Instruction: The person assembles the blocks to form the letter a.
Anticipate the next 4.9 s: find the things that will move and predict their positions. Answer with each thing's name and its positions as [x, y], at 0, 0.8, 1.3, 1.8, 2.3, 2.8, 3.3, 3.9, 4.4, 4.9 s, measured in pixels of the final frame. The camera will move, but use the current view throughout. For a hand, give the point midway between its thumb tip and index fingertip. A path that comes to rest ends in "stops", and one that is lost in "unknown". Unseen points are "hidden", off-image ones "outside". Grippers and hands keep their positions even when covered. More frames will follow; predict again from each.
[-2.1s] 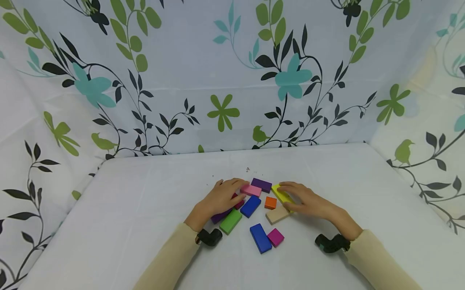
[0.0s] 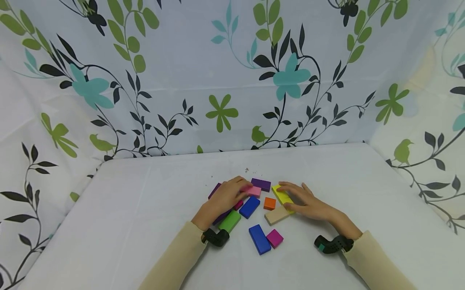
light pink block: [251, 191] [258, 185] [264, 189] stops
left hand: [247, 190] [253, 185] [258, 188] [259, 190] [258, 191] [258, 190] [259, 188] [260, 188] [256, 181] [254, 184]

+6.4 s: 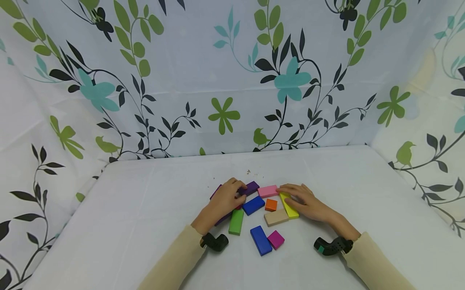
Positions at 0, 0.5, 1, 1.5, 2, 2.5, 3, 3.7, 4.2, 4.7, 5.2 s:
dark indigo-purple block: [249, 188] [247, 193] [247, 196] [249, 198] [250, 200] [251, 200] [249, 198] [250, 197] stops
green block: [236, 222] [236, 226] [238, 231] stops
left hand: [242, 192] [239, 196] [240, 201] [242, 203] [255, 200] [258, 201] [247, 196] [248, 198] [248, 198] [254, 203] [264, 212]

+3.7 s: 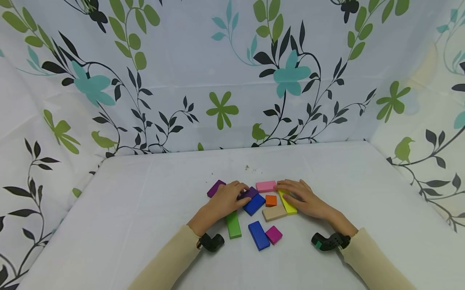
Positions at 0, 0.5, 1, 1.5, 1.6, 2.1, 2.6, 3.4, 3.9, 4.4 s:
left hand: [246, 194] [246, 194] [253, 199] [262, 208] [263, 211] [264, 213] [264, 216] [266, 222] [269, 209] [271, 204]

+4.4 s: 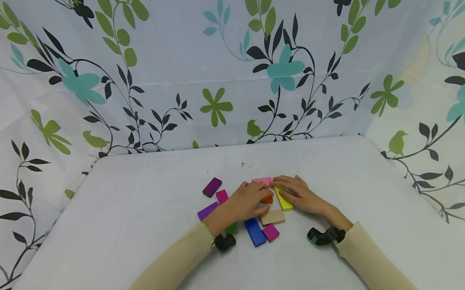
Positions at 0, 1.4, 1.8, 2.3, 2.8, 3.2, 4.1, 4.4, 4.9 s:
small orange block: [267, 198] [274, 198] [281, 202] [289, 211] stops
left hand: [267, 201] [271, 200] [278, 204] [286, 212] [285, 216] [278, 216] [276, 217] [263, 206] [249, 201]

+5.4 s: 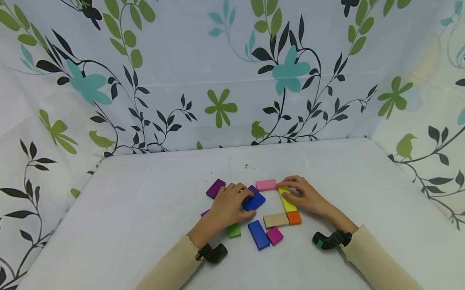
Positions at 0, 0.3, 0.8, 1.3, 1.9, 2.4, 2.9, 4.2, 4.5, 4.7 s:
blue rectangular block: [254, 201] [254, 202] [254, 201] [254, 202] [253, 204] [250, 209] [244, 211] [238, 208] stops
left hand: [251, 204] [250, 204] [249, 203] [249, 202] [247, 205] [244, 210] [238, 213] [232, 210] stops

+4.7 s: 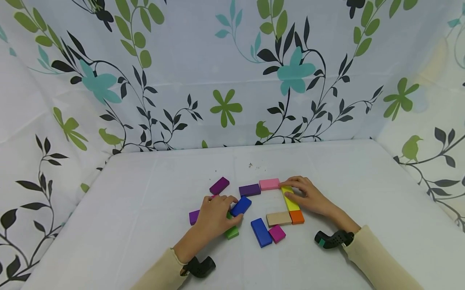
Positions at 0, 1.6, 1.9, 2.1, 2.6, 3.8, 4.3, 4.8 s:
blue rectangular block: [241, 206] [245, 211] [245, 211] [245, 211] [244, 210] [248, 215] [250, 220] [254, 225]
blue rectangular block: [262, 232] [262, 232] [262, 232] [262, 232] [262, 232] [262, 232] [263, 236] [266, 242]
left hand: [235, 209] [244, 197] [244, 197] [243, 198] [242, 209] [246, 216] [247, 220] [250, 225]

